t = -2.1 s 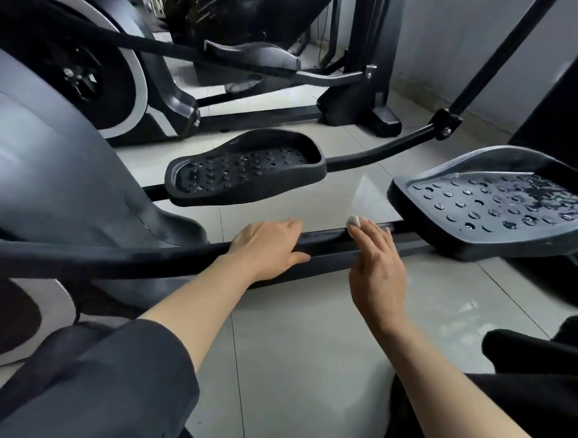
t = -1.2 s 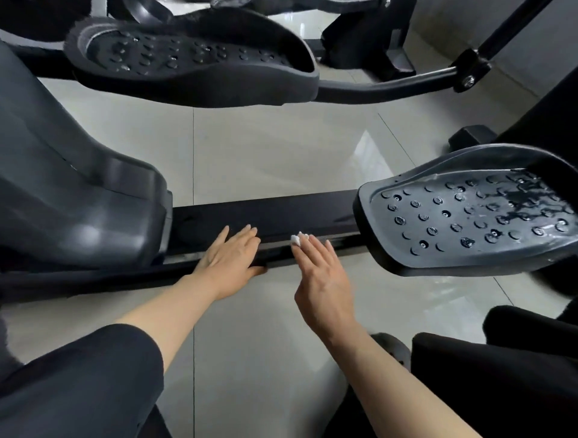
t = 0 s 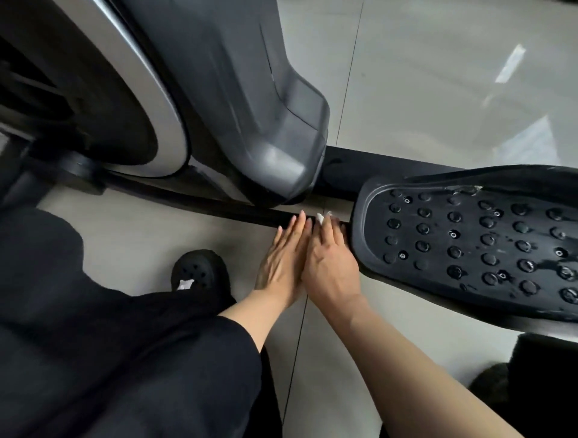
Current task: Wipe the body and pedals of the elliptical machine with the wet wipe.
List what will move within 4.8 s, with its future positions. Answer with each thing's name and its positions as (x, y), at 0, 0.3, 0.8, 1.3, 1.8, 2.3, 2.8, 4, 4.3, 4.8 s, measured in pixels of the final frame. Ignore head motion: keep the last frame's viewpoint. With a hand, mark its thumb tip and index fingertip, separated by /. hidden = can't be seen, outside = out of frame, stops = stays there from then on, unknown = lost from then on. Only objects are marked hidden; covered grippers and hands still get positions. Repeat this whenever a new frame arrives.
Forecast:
white wet wipe: (321, 218) (308, 213) (279, 207) (247, 105) (233, 154) (231, 84) (231, 97) (211, 174) (209, 174) (123, 124)
black studded pedal with its arm: (465, 242) (444, 235) (432, 224) stops
left hand: (308, 249)/(304, 209) (238, 254)/(233, 210) (222, 236)/(210, 195) (218, 188)/(214, 174) (200, 139)/(199, 136) (193, 128)/(193, 125) (210, 139)/(216, 154) (221, 179)/(218, 178) (225, 186)/(222, 181) (135, 132)/(139, 143)
right hand: (310, 246)/(318, 218) (297, 246)/(308, 208) (290, 228)/(280, 215) (250, 128)/(246, 117) (233, 153)/(231, 153) (238, 90)/(230, 92) (239, 114)/(232, 115) (239, 189)/(229, 183) (231, 179)/(227, 182) (142, 140)/(144, 127)

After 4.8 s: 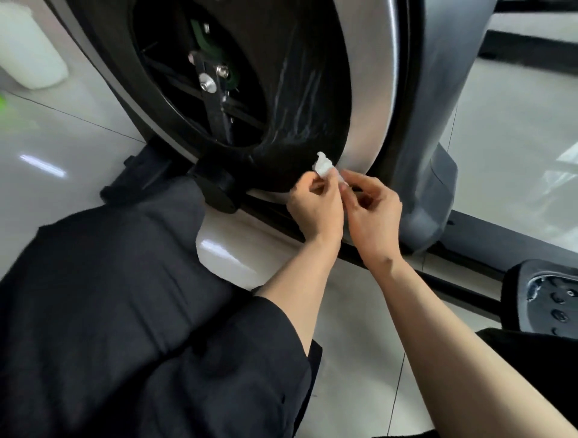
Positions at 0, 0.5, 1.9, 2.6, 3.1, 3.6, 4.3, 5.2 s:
white wet wipe: (324, 166) (454, 213) (505, 224) outside (295, 119) (317, 133) (310, 8) (335, 67)
left hand: (329, 174)/(333, 184) (455, 204)/(453, 230) (489, 221)/(482, 211) (255, 91)/(265, 82) (260, 89)/(257, 81) (245, 133)/(283, 115) (269, 60)/(245, 45) (259, 136)/(262, 105)
right hand: (340, 183)/(340, 171) (457, 220)/(448, 211) (490, 236)/(502, 228) (281, 22)/outside (316, 149)/(283, 114) (335, 167)/(311, 126) (330, 74)/(299, 10) (338, 130)/(327, 71)

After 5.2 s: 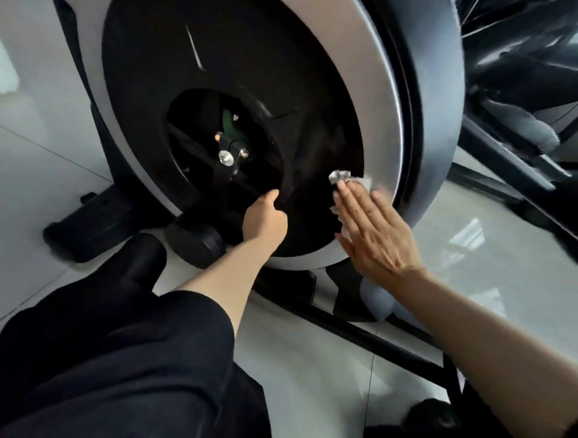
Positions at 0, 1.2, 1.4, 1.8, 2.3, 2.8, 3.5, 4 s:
white wet wipe: (347, 180) (264, 232) (262, 226) (288, 211) (293, 211) (317, 231) (379, 240) (396, 238)
left hand: (269, 213)/(272, 186) (265, 240)/(270, 241) (267, 232)/(268, 232) (284, 219)/(280, 215) (294, 220)/(293, 211) (313, 231)/(310, 231) (368, 252)/(377, 244) (404, 213)/(418, 206)
right hand: (341, 222)/(342, 183) (315, 242)/(309, 233) (317, 245)/(310, 236) (328, 250)/(320, 242) (343, 258)/(336, 253) (348, 263)/(344, 263) (390, 237)/(385, 247) (405, 242)/(403, 241)

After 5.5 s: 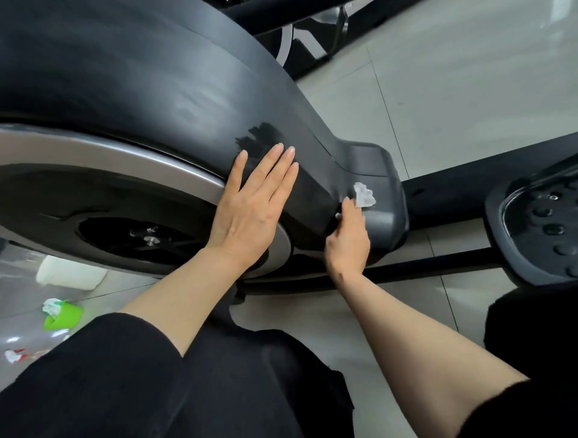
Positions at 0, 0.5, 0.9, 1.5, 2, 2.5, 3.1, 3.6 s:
white wet wipe: (361, 196) (378, 205) (382, 186) (347, 184) (321, 190) (332, 225) (313, 245) (334, 185)
left hand: (262, 191)/(288, 154) (280, 204)/(302, 181) (324, 226)/(338, 200) (322, 211)/(331, 200) (256, 213)/(260, 184) (264, 236)/(264, 206) (319, 251)/(311, 246) (324, 244)/(317, 240)
right hand: (347, 234)/(338, 211) (359, 219)/(347, 203) (366, 208)/(358, 189) (349, 187)/(348, 173) (313, 190)/(314, 195) (333, 225)/(329, 227) (314, 261)/(311, 249) (347, 200)/(336, 193)

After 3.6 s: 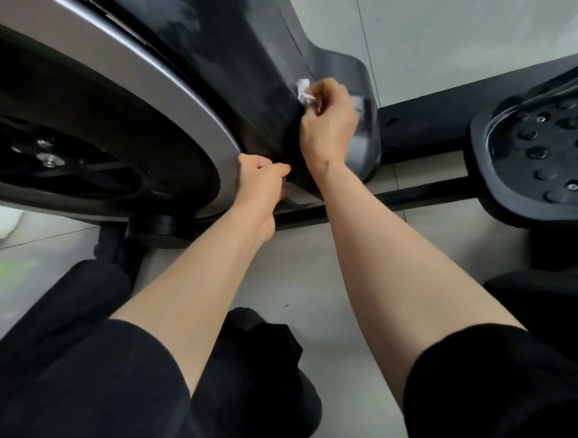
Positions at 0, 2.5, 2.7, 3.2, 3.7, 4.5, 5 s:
white wet wipe: (304, 92) (290, 89) (297, 123) (325, 130) (309, 53) (260, 12) outside
left hand: (289, 167)/(280, 165) (261, 172)/(265, 165) (249, 155)/(255, 152) (261, 122)/(262, 111) (270, 103)/(271, 60) (161, 73)/outside (37, 14)/outside
right hand: (319, 114)/(306, 103) (300, 119)/(295, 106) (305, 141)/(300, 130) (330, 144)/(322, 136) (311, 42)/(310, 79) (269, 35)/(261, 18) outside

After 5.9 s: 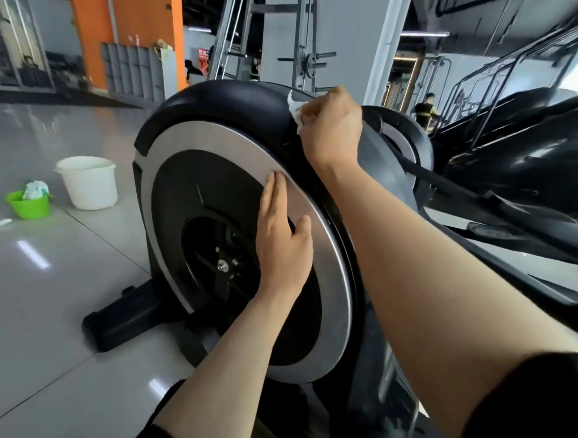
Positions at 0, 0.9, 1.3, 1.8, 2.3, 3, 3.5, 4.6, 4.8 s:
white wet wipe: (296, 108) (378, 367) (360, 409) (364, 436) (342, 401) (291, 383) outside outside outside
left hand: (298, 214)/(278, 169) (344, 357)/(319, 304) (331, 421)/(317, 366) (302, 437)/(292, 392) (303, 412)/(299, 403) (287, 396)/(287, 390) outside outside outside
right hand: (325, 118)/(310, 116) (384, 378)/(380, 370) (351, 409)/(357, 405) outside (346, 413)/(344, 414) (320, 437)/(313, 421) outside outside outside

